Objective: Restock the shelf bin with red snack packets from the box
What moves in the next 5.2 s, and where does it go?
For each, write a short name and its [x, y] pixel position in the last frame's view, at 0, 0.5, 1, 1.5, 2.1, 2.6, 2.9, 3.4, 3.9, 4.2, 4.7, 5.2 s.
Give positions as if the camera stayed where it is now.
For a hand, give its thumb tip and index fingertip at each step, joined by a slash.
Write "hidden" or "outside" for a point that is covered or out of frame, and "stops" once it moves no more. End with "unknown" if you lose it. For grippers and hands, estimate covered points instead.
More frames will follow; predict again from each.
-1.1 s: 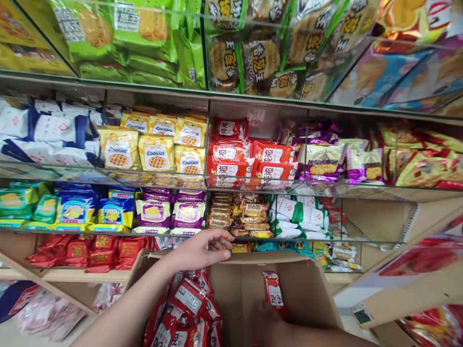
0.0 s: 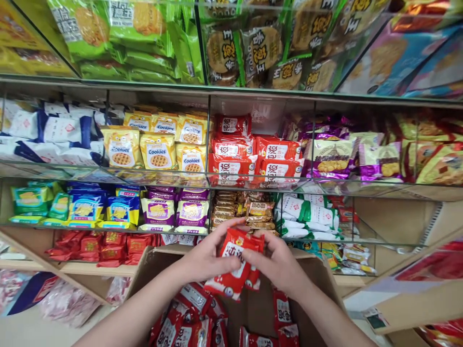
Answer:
red snack packet: [252, 262] [255, 243] [238, 251] [250, 235] [247, 238] [249, 126] [233, 126] [232, 131] stops
red snack packet: [230, 262] [221, 240] [215, 254] [225, 249] [225, 257] [226, 258] [226, 260] [226, 259] [220, 254] [222, 258] [242, 239] [273, 239]
left hand: [241, 262]/[244, 221] [231, 229]/[225, 209] [228, 232]/[219, 231] [234, 229]/[227, 233] [229, 227]/[231, 239] [225, 228]/[231, 241] [224, 230]/[229, 246] [224, 231]/[229, 246] [222, 235]/[224, 225] [231, 247]/[230, 217] [239, 241]/[234, 219] [225, 229]/[231, 227]
right hand: [243, 252]/[248, 249] [258, 235]/[250, 227] [247, 260]/[246, 245] [272, 225]/[269, 228] [265, 234]/[263, 229] [258, 128]/[259, 118] [240, 126]/[235, 119] [234, 134]/[232, 122] [222, 167]/[216, 164] [228, 241]/[225, 245] [258, 223]/[253, 230] [264, 242]/[267, 222]

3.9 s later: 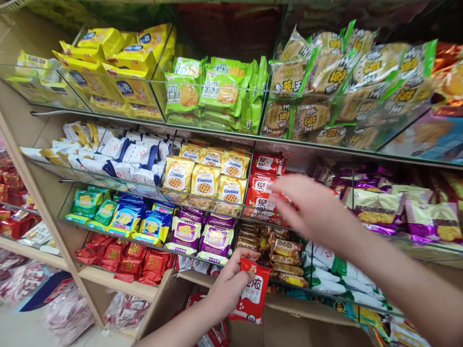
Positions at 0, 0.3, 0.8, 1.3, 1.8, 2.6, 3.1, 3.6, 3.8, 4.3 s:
red snack packet: [251, 291] [254, 297] [274, 278] [320, 288] [265, 161] [262, 165] [271, 165] stops
left hand: [257, 270]/[256, 258] [268, 287]/[264, 251] [277, 281]/[266, 254] [261, 264]/[264, 262] [274, 286]/[269, 282] [276, 291]/[269, 288] [274, 288]/[268, 284] [277, 290]/[272, 285] stops
right hand: [269, 202]/[261, 198] [263, 278]/[257, 281] [294, 264]/[286, 271] [311, 290]/[316, 268] [272, 162]/[265, 152] [263, 172]/[256, 152] [261, 268]/[258, 267] unknown

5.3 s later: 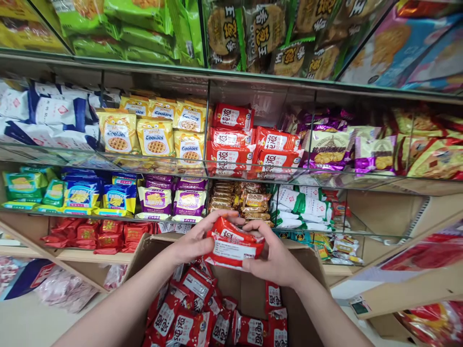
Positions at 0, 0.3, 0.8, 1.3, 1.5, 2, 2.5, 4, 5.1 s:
red snack packet: [233, 252] [237, 237] [238, 237] [244, 232] [245, 232] [248, 233] [248, 260] [228, 123] [227, 124]
red snack packet: [230, 231] [228, 220] [225, 216] [219, 219] [218, 220] [223, 220] [229, 257] [223, 233] [224, 233]
left hand: [217, 243]/[237, 215] [235, 234]/[229, 211] [218, 209]/[214, 212] [232, 222]/[220, 217] [231, 222]/[218, 216] [229, 227]/[217, 220] [249, 285]/[239, 253] [226, 230]/[216, 225] [228, 233]/[218, 224]
right hand: [245, 268]/[243, 236] [243, 251]/[253, 212] [249, 244]/[256, 232] [260, 247]/[255, 249] [264, 235]/[266, 223] [266, 226]/[264, 228] [249, 242]/[247, 243] [228, 125]/[229, 115] [226, 114]/[229, 106]

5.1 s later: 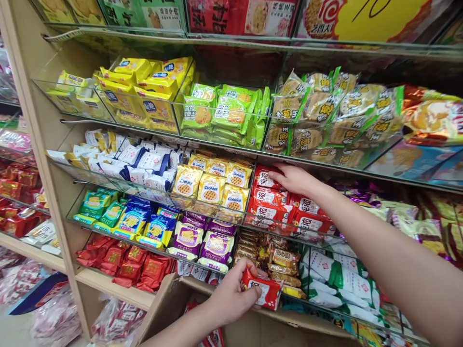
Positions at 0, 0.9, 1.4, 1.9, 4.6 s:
red snack packet: [261, 289] [266, 289] [280, 177] [271, 180] [275, 180]
left hand: [266, 291]/[255, 277] [256, 259]/[261, 263] [260, 266]/[261, 267] [268, 279]/[265, 278] [273, 295]/[269, 284]
right hand: [270, 173]/[271, 166] [279, 296]/[279, 280] [294, 181]/[291, 172] [279, 179]/[275, 170] outside

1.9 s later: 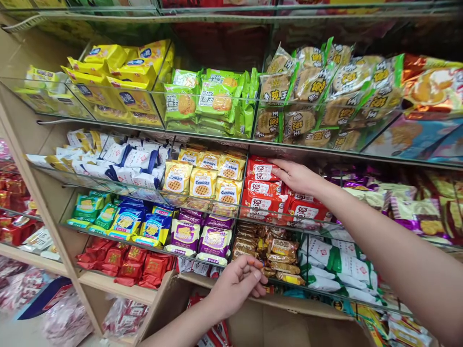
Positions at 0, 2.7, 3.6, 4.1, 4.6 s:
red snack packet: hidden outside outside outside [299, 311]
left hand: [263, 271]/[261, 269] [269, 287]/[266, 276] outside/[312, 342] outside/[295, 325] [284, 297]/[272, 267]
right hand: [273, 169]/[268, 161] outside outside/[295, 346] outside [305, 302]/[303, 300]

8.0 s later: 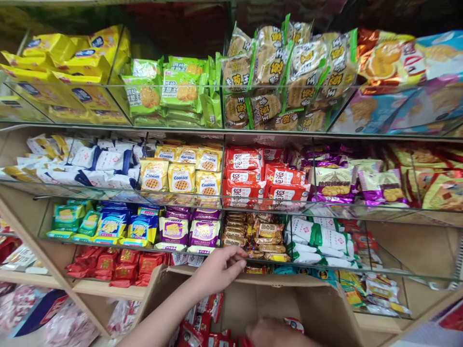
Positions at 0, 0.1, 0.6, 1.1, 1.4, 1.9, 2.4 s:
red snack packet: [246, 342] [259, 335] [258, 249] [248, 260] [249, 258] [252, 262] [246, 263]
left hand: [247, 259]/[249, 258] [245, 250]/[249, 251] [249, 247]/[245, 236] [246, 252]/[242, 232] [243, 252]/[240, 229] [243, 247]/[246, 234] [246, 254]/[244, 242]
right hand: outside/[249, 342] [259, 330]/[256, 326] [263, 261]/[265, 246] [263, 280]/[255, 263] [266, 279]/[266, 246] [271, 259]/[275, 255] [254, 272]/[248, 257]

